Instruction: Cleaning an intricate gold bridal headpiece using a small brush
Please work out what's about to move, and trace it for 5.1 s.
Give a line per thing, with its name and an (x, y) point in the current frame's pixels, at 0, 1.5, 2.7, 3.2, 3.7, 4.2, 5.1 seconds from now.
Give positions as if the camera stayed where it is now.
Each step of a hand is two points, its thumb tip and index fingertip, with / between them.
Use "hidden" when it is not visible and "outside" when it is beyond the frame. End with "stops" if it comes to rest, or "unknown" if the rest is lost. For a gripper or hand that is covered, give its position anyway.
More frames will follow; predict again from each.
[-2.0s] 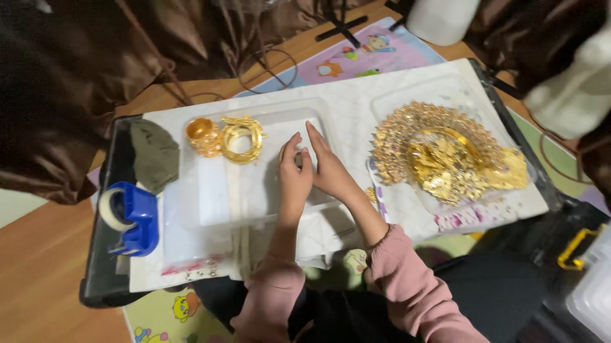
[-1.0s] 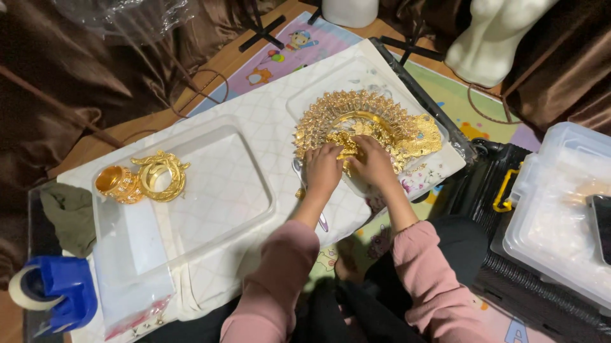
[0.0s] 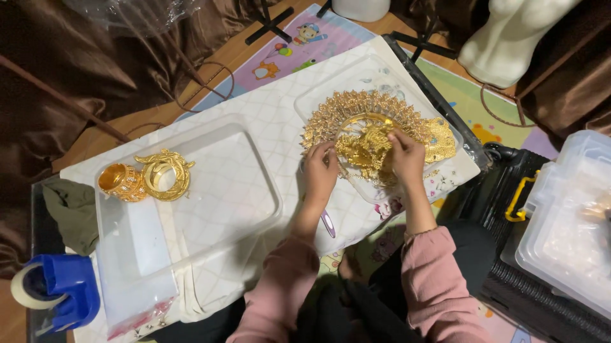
oval gold ornament with gem: (434, 141) (434, 141) (434, 141) (434, 141) (431, 135) (436, 139) (481, 124)
bunch of gold filigree ornaments: (364, 150) (364, 145) (356, 145) (363, 151) (386, 155) (358, 149) (367, 144)
left hand: (333, 152)/(333, 145) (346, 178)/(341, 165) (348, 166)/(344, 152) (340, 168)/(338, 157) (383, 150)/(384, 142) (404, 146)/(394, 134) (413, 156)/(413, 153)
right hand: (389, 135)/(392, 128) (380, 136)/(384, 129) (366, 132)/(366, 128) (399, 129)/(394, 125) (421, 144)/(453, 142) (453, 141)/(461, 142) (511, 127)/(514, 122)

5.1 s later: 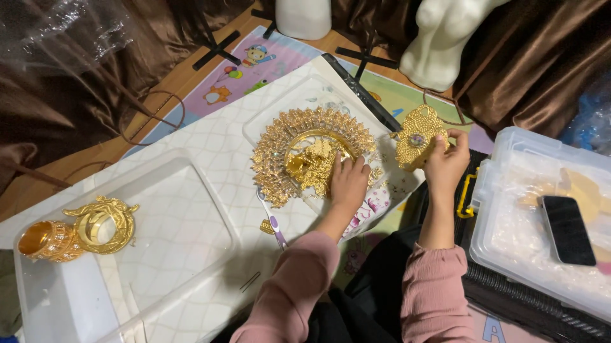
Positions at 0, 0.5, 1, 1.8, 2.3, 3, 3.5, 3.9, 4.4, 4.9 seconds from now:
spiky arched gold crown: (305, 124) (300, 128) (302, 122) (278, 85) (283, 69) (383, 79) (395, 103) (397, 101) (389, 108) (387, 107)
oval gold ornament with gem: (417, 139) (415, 146) (423, 146) (386, 137) (363, 131) (308, 162) (308, 145) (302, 120) (303, 141) (296, 150)
bunch of gold filigree ornaments: (317, 167) (307, 175) stops
left hand: (363, 172)/(364, 169) (348, 156)/(346, 148) (350, 141)/(344, 141) (277, 97)/(274, 93) (272, 83)/(274, 77) (403, 147)/(392, 127) (410, 166)/(399, 152) (415, 177)/(404, 161) (409, 191)/(398, 176) (403, 193)/(393, 179)
right hand: (444, 138)/(445, 134) (438, 143)/(442, 140) (445, 144)/(451, 145) (411, 134)/(416, 131) (392, 125)/(390, 121) (306, 115)/(329, 126) (334, 77)/(327, 88) (337, 44)/(327, 54) (337, 46)/(318, 50) (312, 55)/(296, 68)

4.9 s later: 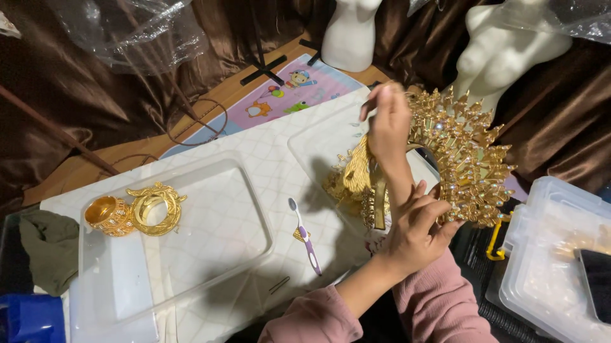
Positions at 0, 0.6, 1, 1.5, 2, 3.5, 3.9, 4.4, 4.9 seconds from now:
spiky arched gold crown: (456, 141) (438, 122) (403, 135) (392, 154) (356, 166) (355, 144) stops
oval gold ornament with gem: (358, 167) (345, 173) (338, 188) (348, 193) (348, 196) (430, 183) (438, 177) (490, 171) (548, 198)
left hand: (460, 223)/(450, 209) (461, 204)/(455, 189) (427, 197)/(421, 187) (428, 205)/(418, 194) (416, 215)/(409, 206) (378, 176)/(373, 161) (377, 179)/(374, 162) (375, 181)/(371, 161) (388, 177)/(380, 157)
right hand: (386, 86)/(368, 95) (347, 85)/(333, 97) (334, 111)/(322, 120) (355, 136)/(346, 140) (363, 144)/(354, 145) (420, 134)/(403, 136) (440, 129)/(430, 133) (507, 124)/(500, 116) (545, 109)/(515, 110)

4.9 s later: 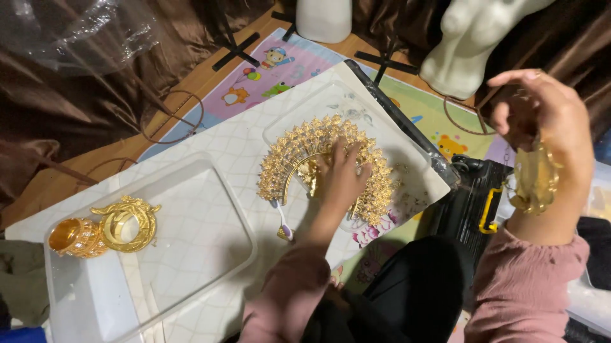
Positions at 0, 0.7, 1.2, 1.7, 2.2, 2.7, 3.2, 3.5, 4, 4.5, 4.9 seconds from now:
spiky arched gold crown: (327, 135) (335, 148) stops
oval gold ornament with gem: (535, 176) (310, 222) (240, 230) (208, 210) (239, 215) (235, 200) (202, 167) (238, 181) (272, 147) (276, 151) (252, 161)
purple and white toothbrush: (284, 225) (284, 225) (284, 225) (284, 225) (292, 226) (298, 227) (303, 215) (339, 191) (337, 163) (316, 173) (317, 152)
left hand: (369, 164)/(360, 143) (285, 236)/(272, 245) (212, 237)/(205, 225) (152, 249)/(153, 250) (216, 227)/(234, 220) (211, 207)/(223, 199) (164, 189)/(186, 151) (210, 192)/(229, 178) (233, 150)/(259, 138) (239, 161)/(257, 143) (216, 174)/(229, 151)
right hand: (527, 76)/(495, 80) (314, 121)/(306, 142) (247, 167)/(263, 170) (219, 178)/(231, 188) (268, 207)/(266, 220) (301, 234)/(310, 232) (315, 232)/(319, 224) (349, 214)/(348, 200) (354, 155)/(352, 179) (346, 151)/(355, 178) (345, 128)/(351, 148)

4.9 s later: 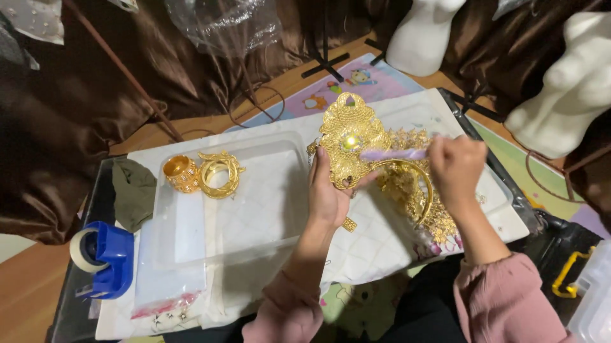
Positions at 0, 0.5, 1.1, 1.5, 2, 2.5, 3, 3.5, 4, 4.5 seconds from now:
oval gold ornament with gem: (350, 141) (337, 147) (360, 164) (383, 137) (351, 145) (354, 153) (357, 160) (355, 161) (351, 165) (343, 164)
purple and white toothbrush: (399, 154) (394, 147) (385, 186) (425, 156) (420, 163) (400, 163) (393, 175) (393, 171) (394, 168) (400, 157)
left hand: (322, 142)/(328, 130) (304, 146)/(322, 138) (345, 157)/(346, 153) (354, 187)/(357, 176) (342, 173)/(353, 169) (347, 184)/(356, 172) (349, 192)/(360, 182) (350, 191)/(354, 209) (343, 194)/(351, 186) (337, 189)/(342, 177)
right hand: (435, 137)/(434, 159) (427, 128)/(432, 157) (381, 173)/(383, 184) (405, 155)/(413, 163) (432, 148)/(428, 177) (423, 153)/(428, 185) (418, 153)/(423, 184) (422, 157)/(419, 176) (423, 151)/(429, 184) (429, 145)/(433, 178)

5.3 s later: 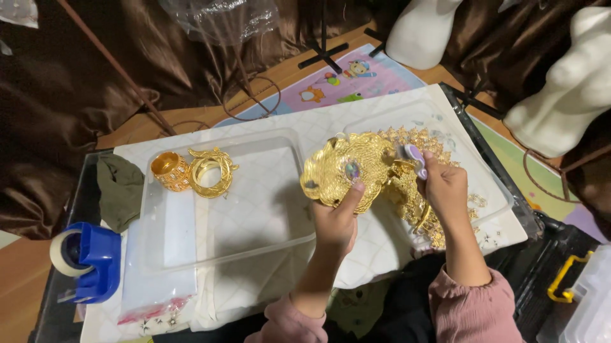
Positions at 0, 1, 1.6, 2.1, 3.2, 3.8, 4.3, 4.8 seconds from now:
oval gold ornament with gem: (350, 170) (340, 177) (328, 144) (324, 136) (330, 148) (332, 152) (337, 157) (345, 161)
purple and white toothbrush: (417, 161) (399, 177) (385, 141) (380, 142) (386, 156) (390, 143) (391, 146) (371, 156)
left hand: (359, 188)/(337, 166) (349, 189)/(338, 168) (336, 154)/(332, 137) (332, 142)/(326, 127) (338, 159)/(334, 140) (343, 164)/(331, 142) (350, 171)/(335, 149) (357, 173)/(345, 155)
right hand: (428, 152)/(420, 188) (426, 162)/(431, 193) (412, 127)/(406, 162) (409, 130)/(406, 164) (409, 130)/(411, 167) (422, 127)/(417, 164) (426, 130)/(418, 168) (402, 141)/(394, 177)

